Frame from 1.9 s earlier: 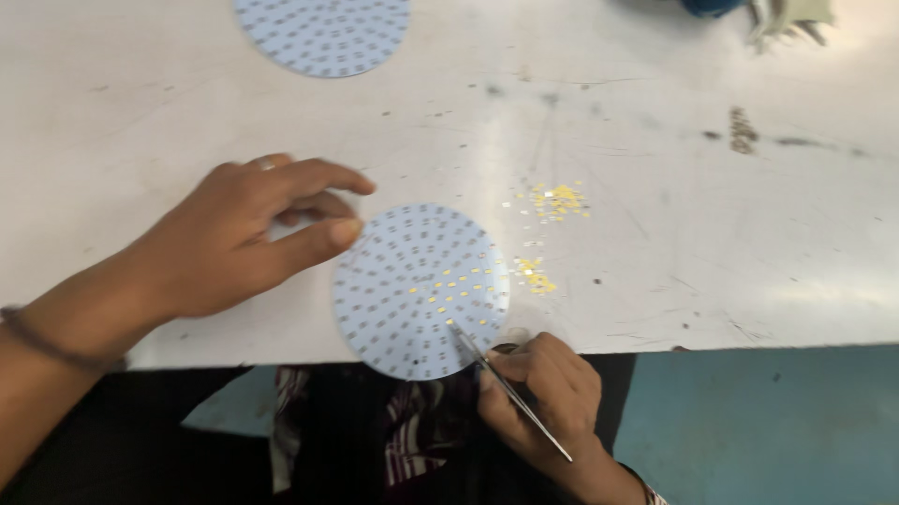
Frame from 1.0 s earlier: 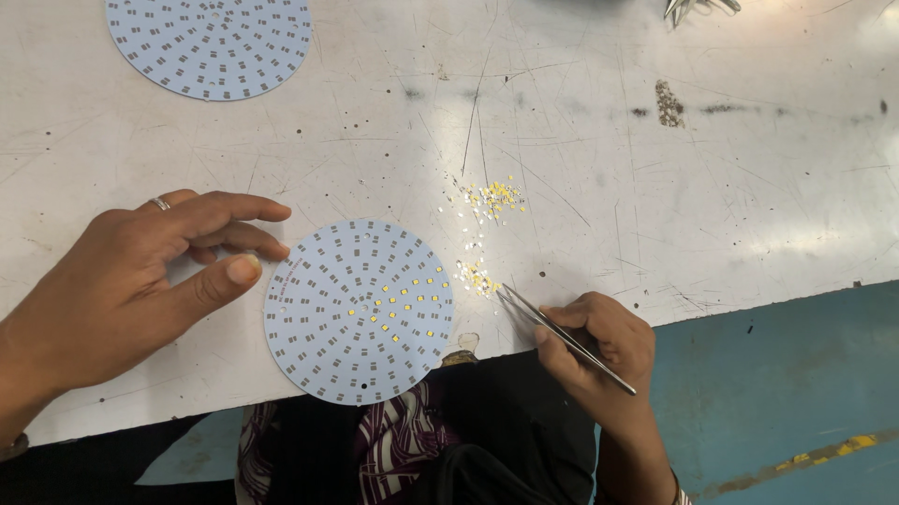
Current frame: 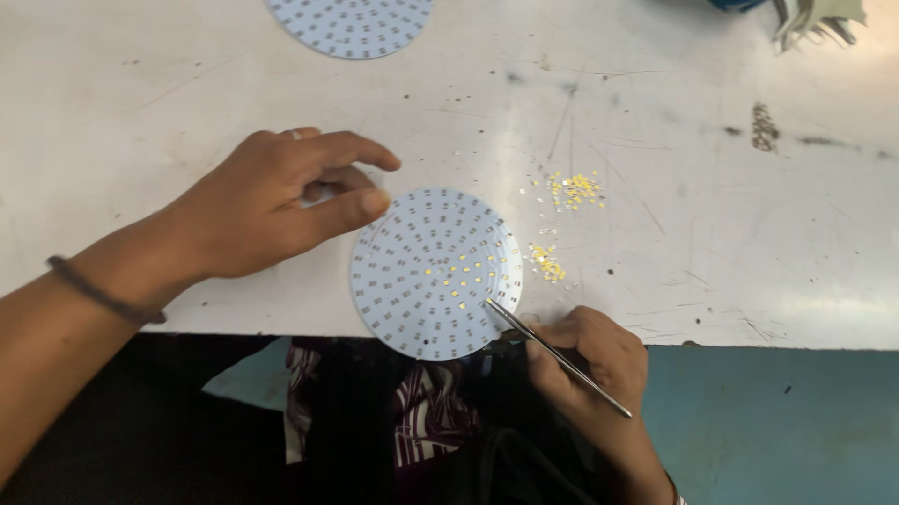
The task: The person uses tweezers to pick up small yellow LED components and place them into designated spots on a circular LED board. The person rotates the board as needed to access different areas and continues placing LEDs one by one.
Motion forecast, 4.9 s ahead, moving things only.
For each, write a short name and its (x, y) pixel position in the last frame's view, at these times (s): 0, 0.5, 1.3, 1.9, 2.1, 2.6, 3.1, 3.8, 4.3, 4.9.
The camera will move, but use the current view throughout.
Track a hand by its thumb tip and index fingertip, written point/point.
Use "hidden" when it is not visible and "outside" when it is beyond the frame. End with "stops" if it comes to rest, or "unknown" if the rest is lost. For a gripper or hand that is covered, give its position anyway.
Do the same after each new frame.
metal tweezers: (560, 359) (544, 346) (562, 337) (526, 378) (523, 377) (537, 372) (638, 336) (585, 338) (578, 322) (660, 312)
left hand: (381, 209)/(385, 173) (379, 214)/(386, 176) (374, 224)/(378, 175) stops
right hand: (533, 338)/(549, 337) (511, 335)/(528, 328) (535, 317)/(549, 314) (499, 355)/(517, 352) (496, 353)/(515, 348) (517, 351)/(537, 347) (614, 317)/(627, 317) (551, 331)/(561, 320) (549, 322)/(558, 316) (630, 309)/(636, 302)

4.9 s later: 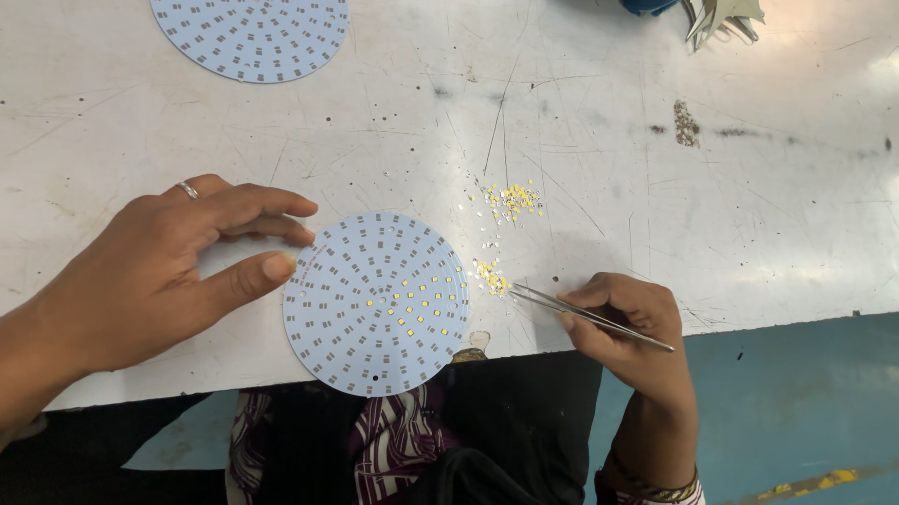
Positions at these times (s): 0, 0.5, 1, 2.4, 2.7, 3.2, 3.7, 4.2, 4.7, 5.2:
metal tweezers: (593, 317) (586, 319) (548, 322) (563, 327) (559, 337) (528, 345) (583, 326) (582, 324) (577, 335) (540, 355)
right hand: (565, 317)/(571, 310) (556, 319)/(562, 313) (518, 330)/(522, 320) (538, 328)/(546, 320) (527, 337)/(539, 331) (498, 351)/(505, 341) (554, 322)/(563, 321) (550, 319)/(561, 316) (543, 331)/(553, 331) (508, 356)/(517, 344)

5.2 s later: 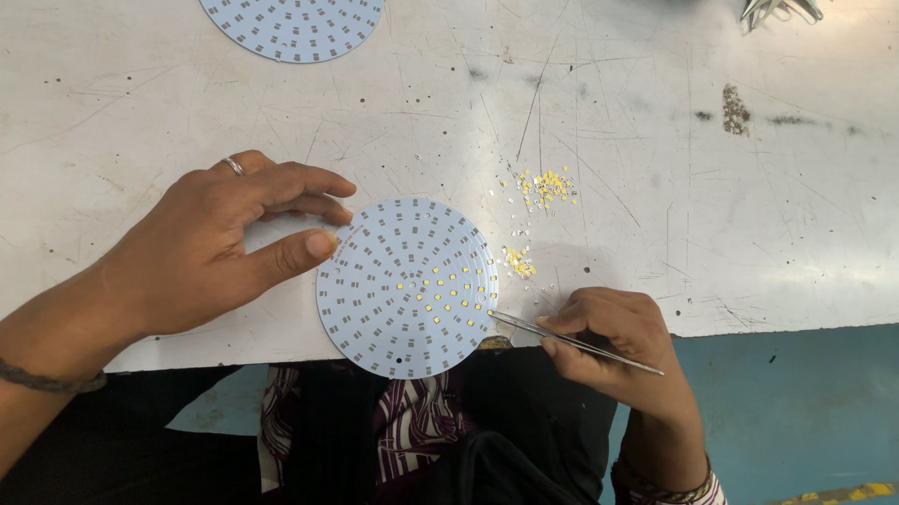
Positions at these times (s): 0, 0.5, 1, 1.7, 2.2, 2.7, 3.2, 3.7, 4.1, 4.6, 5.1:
metal tweezers: (576, 342) (626, 298) (613, 333) (601, 320) (592, 318) (574, 373) (574, 372) (591, 358) (584, 350) (578, 365) (540, 373)
right hand: (543, 342)/(553, 331) (593, 289)/(598, 283) (580, 327)/(590, 323) (570, 311)/(579, 309) (562, 312)/(570, 306) (536, 365)/(549, 357) (536, 362)/(552, 353) (555, 347)/(572, 340) (551, 340)/(567, 332) (540, 351)/(555, 345) (506, 363)/(526, 355)

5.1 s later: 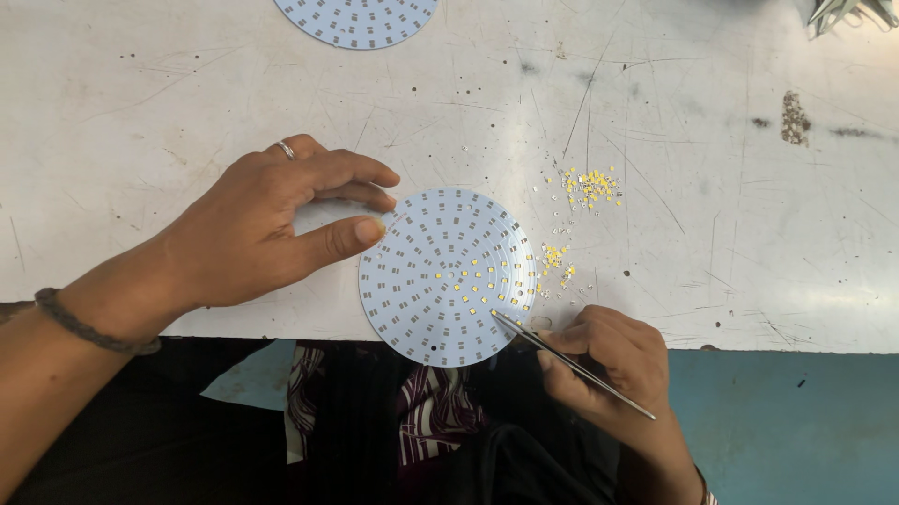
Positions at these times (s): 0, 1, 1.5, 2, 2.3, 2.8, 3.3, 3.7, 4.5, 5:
metal tweezers: (575, 365) (613, 349) (634, 334) (622, 338) (616, 336) (619, 337) (623, 360) (536, 414) (541, 398) (607, 346)
right hand: (540, 352)/(561, 346) (576, 347)/(588, 331) (596, 327)/(609, 320) (586, 335)/(599, 322) (580, 330)/(595, 317) (584, 331)/(601, 321) (579, 344)/(595, 337) (510, 382)/(528, 383) (516, 373)/(532, 365) (575, 328)/(590, 322)

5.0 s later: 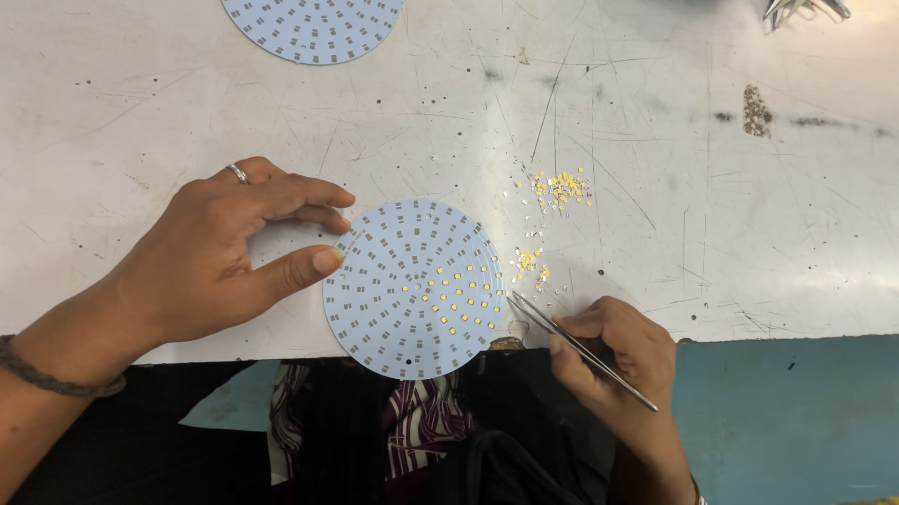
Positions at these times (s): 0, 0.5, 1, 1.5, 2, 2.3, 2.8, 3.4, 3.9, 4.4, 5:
metal tweezers: (583, 351) (580, 347) (527, 420) (536, 404) (628, 344) (600, 355) (602, 353) (591, 373) (560, 407) (568, 404) (588, 338)
right hand: (551, 334)/(565, 327) (549, 331)/(565, 323) (498, 389)/(516, 386) (505, 381)/(523, 374) (597, 323)/(610, 324) (577, 333)/(593, 331) (573, 331)/(590, 332) (554, 353)/(570, 351) (525, 385)/(544, 386) (536, 376)/(554, 376) (558, 321)/(578, 317)

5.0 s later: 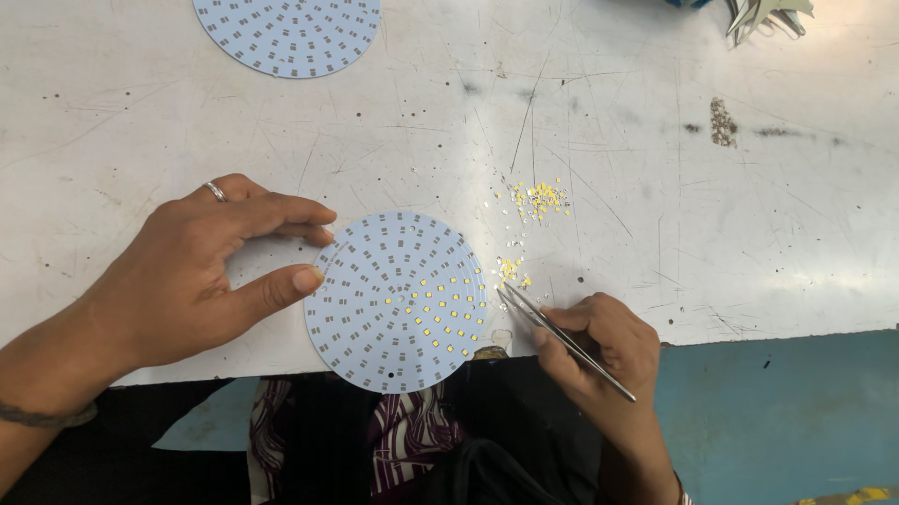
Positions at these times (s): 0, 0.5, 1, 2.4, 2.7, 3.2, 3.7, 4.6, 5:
metal tweezers: (567, 342) (570, 348) (524, 430) (514, 416) (547, 423) (601, 383) (630, 349) (612, 328) (592, 338)
round pale blue LED board: (395, 302) (394, 302) (388, 306) (387, 309) (384, 309) (395, 307) (387, 316) (369, 279) (383, 283)
left hand: (321, 288)/(326, 227) (322, 288)/(326, 224) (322, 294)/(325, 229) (322, 297)/(324, 231) (318, 297)/(322, 230) (309, 286)/(320, 233) (253, 248)/(307, 225) (230, 124)/(265, 122) (289, 151)/(301, 136)
right hand: (538, 327)/(557, 323) (538, 334)/(553, 328) (489, 405)/(506, 402) (481, 395)/(497, 390) (521, 408)/(528, 397) (622, 395)/(603, 391) (654, 367)/(632, 372) (639, 344)/(622, 364) (616, 352)/(603, 359)

